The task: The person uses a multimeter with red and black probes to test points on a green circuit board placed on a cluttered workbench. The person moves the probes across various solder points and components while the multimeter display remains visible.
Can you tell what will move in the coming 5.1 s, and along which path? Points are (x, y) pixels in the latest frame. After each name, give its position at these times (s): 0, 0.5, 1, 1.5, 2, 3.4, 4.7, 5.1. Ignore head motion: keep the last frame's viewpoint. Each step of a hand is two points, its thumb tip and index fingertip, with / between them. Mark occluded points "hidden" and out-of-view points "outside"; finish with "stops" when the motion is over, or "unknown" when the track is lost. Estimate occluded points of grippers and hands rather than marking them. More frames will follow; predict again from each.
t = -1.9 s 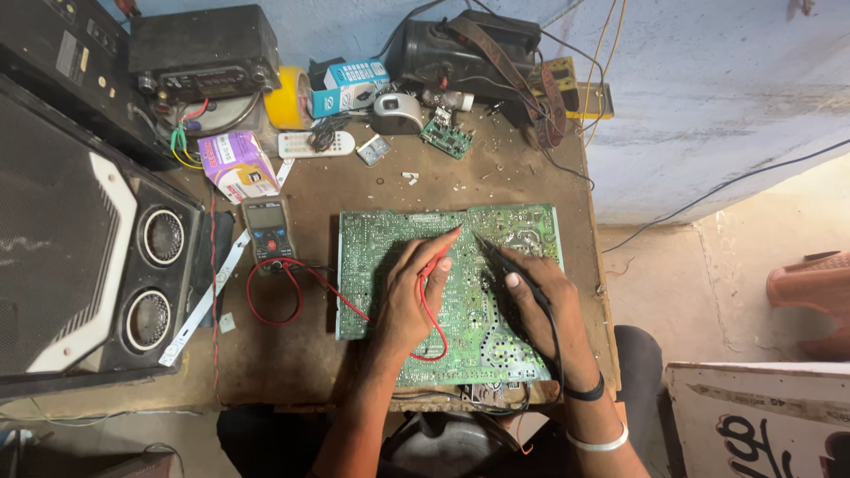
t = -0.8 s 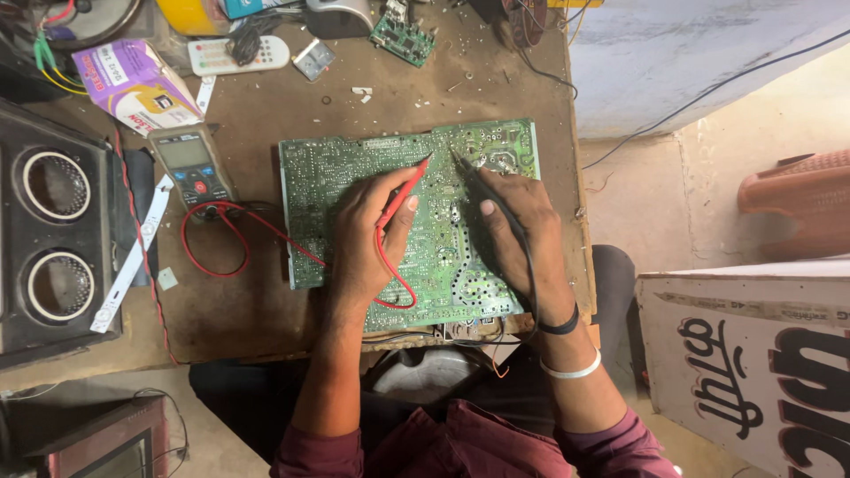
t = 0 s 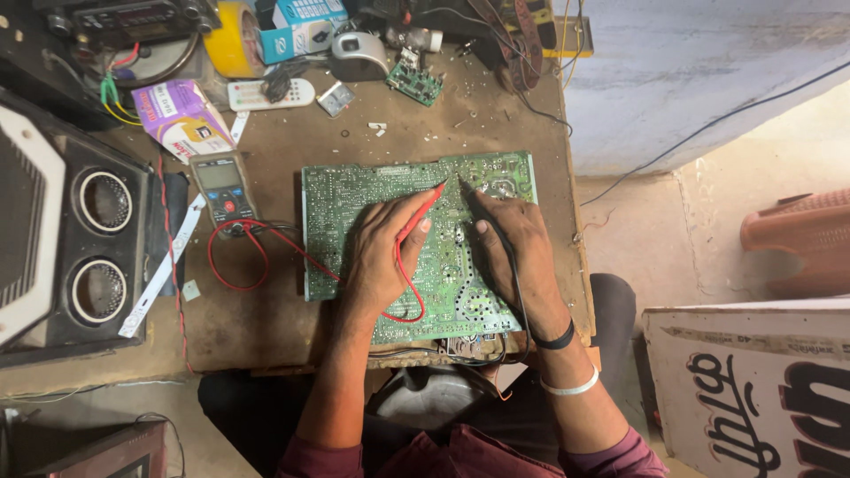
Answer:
left hand: (429, 219)/(429, 189) (439, 229)/(437, 185) (428, 203)/(428, 172) stops

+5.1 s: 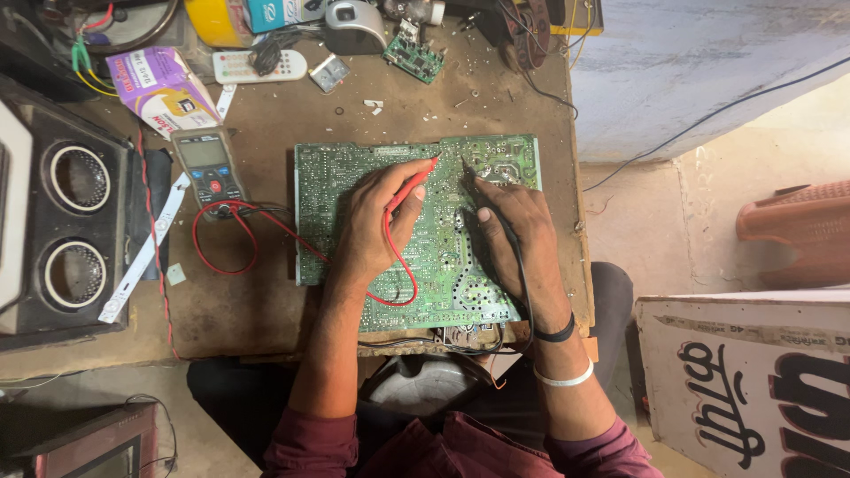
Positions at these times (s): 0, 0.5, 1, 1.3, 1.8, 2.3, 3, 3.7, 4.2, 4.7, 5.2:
black multimeter probe: (487, 200) (489, 204) (485, 202) (474, 202) (474, 205) (479, 208) (470, 206) (473, 207) (482, 195) stops
left hand: (423, 186)/(426, 160) (423, 187)/(425, 162) (420, 184)/(421, 157) (413, 182)/(410, 154) (420, 184)/(414, 156) (428, 189)/(427, 149) (423, 183)/(420, 149) (424, 184)/(423, 151) (424, 184)/(425, 156) stops
right hand: (484, 212)/(481, 180) (483, 211)/(480, 181) (478, 211)/(478, 179) (466, 215)/(467, 183) (467, 217)/(470, 187) (473, 218)/(475, 184) (467, 216)/(466, 184) (469, 217)/(469, 181) (477, 204)/(480, 170) stops

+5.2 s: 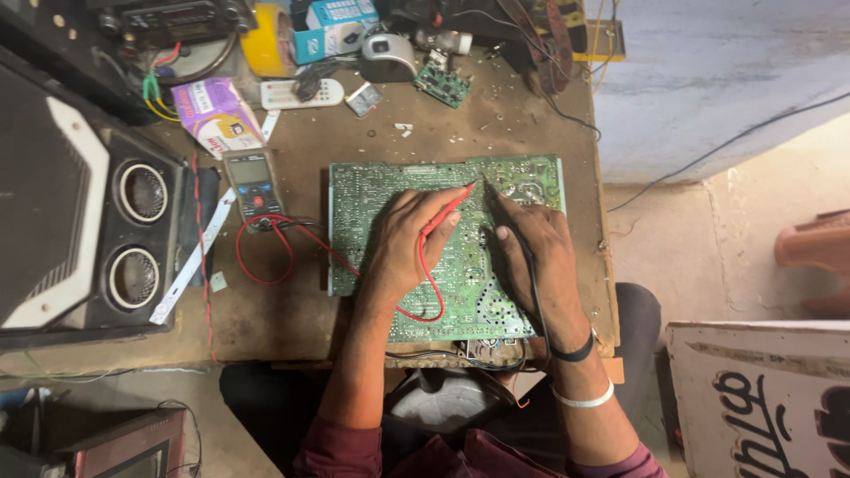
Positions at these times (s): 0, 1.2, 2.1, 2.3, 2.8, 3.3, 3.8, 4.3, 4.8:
black multimeter probe: (507, 222) (508, 222) (522, 219) stops
right hand: (502, 229)/(503, 195) (502, 230)/(505, 196) (517, 229)/(521, 198) stops

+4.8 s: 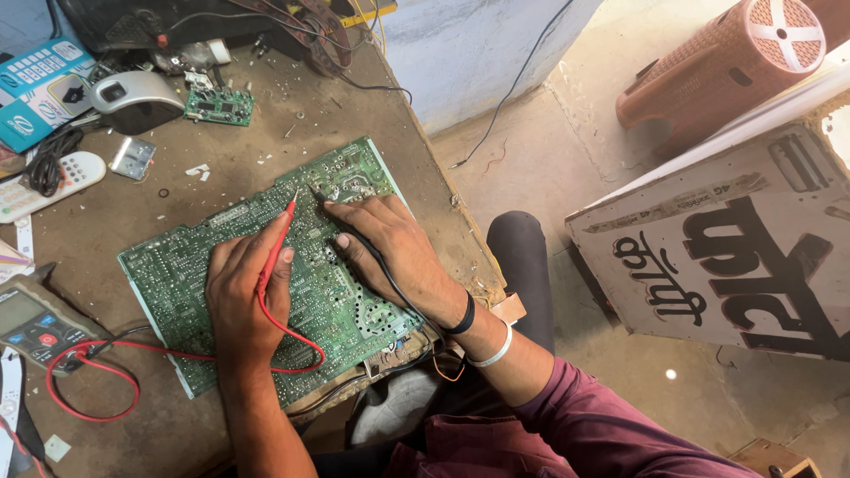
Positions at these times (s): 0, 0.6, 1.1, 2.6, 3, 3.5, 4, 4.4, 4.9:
black multimeter probe: (347, 227) (345, 233) (336, 223) (335, 223) (338, 219) (342, 216) (347, 215) (351, 217) (363, 208)
right hand: (340, 240)/(330, 204) (340, 237)/(325, 207) (335, 235)/(322, 208) (334, 237)/(322, 200) (338, 232)/(328, 194) (343, 229)/(331, 194) (350, 226)/(337, 196) (353, 225)/(339, 199) (359, 214)/(356, 190)

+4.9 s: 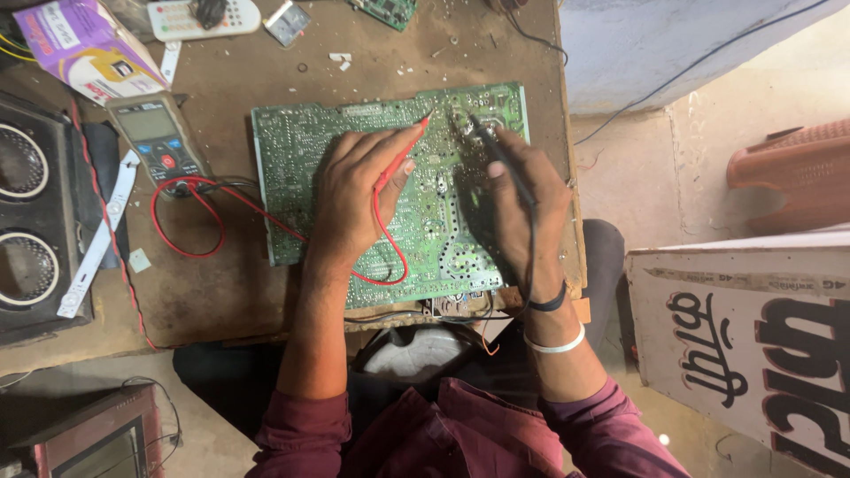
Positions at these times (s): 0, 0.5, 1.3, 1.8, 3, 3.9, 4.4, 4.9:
black multimeter probe: (502, 157) (537, 193) (485, 190) (489, 182) (491, 188) (494, 192) (512, 144) (501, 152)
right hand: (497, 161)/(503, 135) (504, 184)/(518, 173) (477, 191)/(476, 172) (480, 180)/(477, 164) (479, 186)/(471, 169) (478, 181)/(468, 168) (474, 145)/(463, 131) (469, 152)/(455, 150)

